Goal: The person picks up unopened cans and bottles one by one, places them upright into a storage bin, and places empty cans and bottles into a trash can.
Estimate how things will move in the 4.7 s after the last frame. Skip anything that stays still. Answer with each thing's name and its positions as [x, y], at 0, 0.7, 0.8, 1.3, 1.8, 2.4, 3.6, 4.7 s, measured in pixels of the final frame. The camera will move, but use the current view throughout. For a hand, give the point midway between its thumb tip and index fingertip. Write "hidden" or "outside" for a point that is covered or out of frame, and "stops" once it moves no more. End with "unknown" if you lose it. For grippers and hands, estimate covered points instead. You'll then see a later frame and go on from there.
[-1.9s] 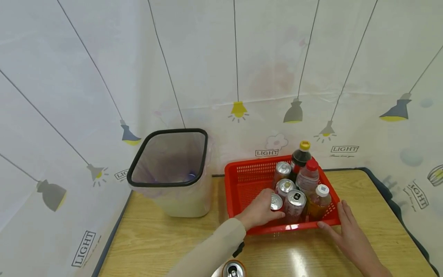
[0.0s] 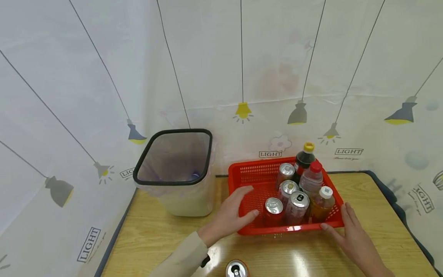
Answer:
opened orange soda can: [237, 270] [237, 270] [237, 270] [237, 270] [237, 270] [237, 270] [214, 226] [178, 155]
left hand: [255, 196] [247, 210] [244, 214] [243, 238] [245, 255] [246, 265] [222, 218] [182, 145]

